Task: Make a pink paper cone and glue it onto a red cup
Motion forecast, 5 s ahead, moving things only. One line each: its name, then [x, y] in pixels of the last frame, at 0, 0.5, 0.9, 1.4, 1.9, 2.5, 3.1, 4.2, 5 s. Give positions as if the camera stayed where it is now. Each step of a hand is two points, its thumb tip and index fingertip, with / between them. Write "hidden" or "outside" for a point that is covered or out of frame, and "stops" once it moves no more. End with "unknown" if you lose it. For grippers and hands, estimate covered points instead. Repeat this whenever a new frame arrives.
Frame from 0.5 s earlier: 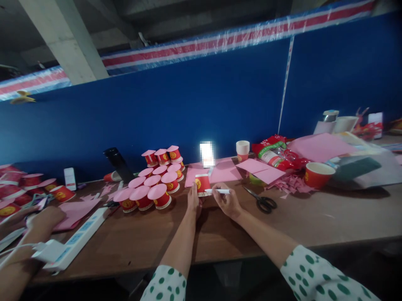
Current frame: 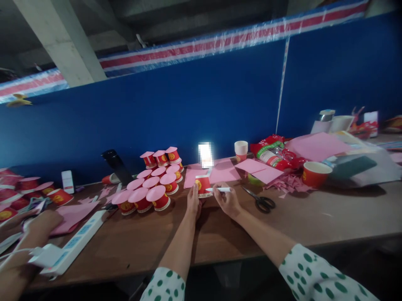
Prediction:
white glue pen: [219, 190] [221, 186] [224, 184] [226, 182] [226, 183] [226, 183] [226, 182] [218, 191] [219, 190]
right hand: [216, 189]/[214, 192] [218, 186]/[217, 188] [221, 182]/[219, 186] [223, 180]/[222, 184] [222, 181]/[222, 185] [221, 181]/[221, 184] [223, 180]/[222, 184] [216, 190]/[209, 184] [215, 189]/[211, 182]

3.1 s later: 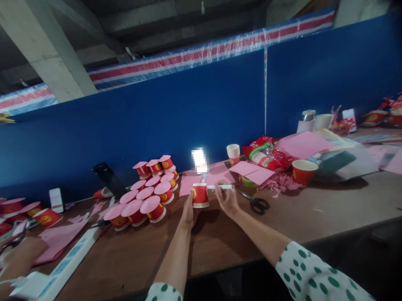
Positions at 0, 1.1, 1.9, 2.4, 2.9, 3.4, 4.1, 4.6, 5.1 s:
white glue pen: [220, 187] [212, 196] [213, 196] [213, 194] [213, 195] [210, 200] stops
right hand: [216, 185]/[216, 189] [210, 195]/[204, 190] [210, 195]/[204, 188] [211, 194]/[209, 192] [211, 196]/[209, 194] [207, 200]/[205, 199] stops

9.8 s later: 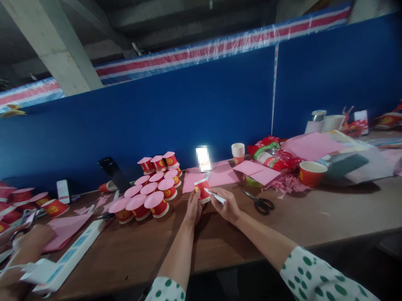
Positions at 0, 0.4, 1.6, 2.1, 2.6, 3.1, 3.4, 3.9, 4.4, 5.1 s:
white glue pen: [216, 196] [216, 195] [217, 193] [218, 193] [217, 194] [218, 193] [217, 194] [222, 190] [218, 193] [216, 193]
right hand: [213, 196]/[209, 193] [214, 196]/[209, 192] [215, 193]/[211, 191] [216, 192]/[212, 190] [215, 193]/[211, 192] [216, 192]/[212, 191] [215, 193]/[211, 191] [218, 190]/[215, 188] [216, 193]/[212, 191] [214, 194]/[209, 191]

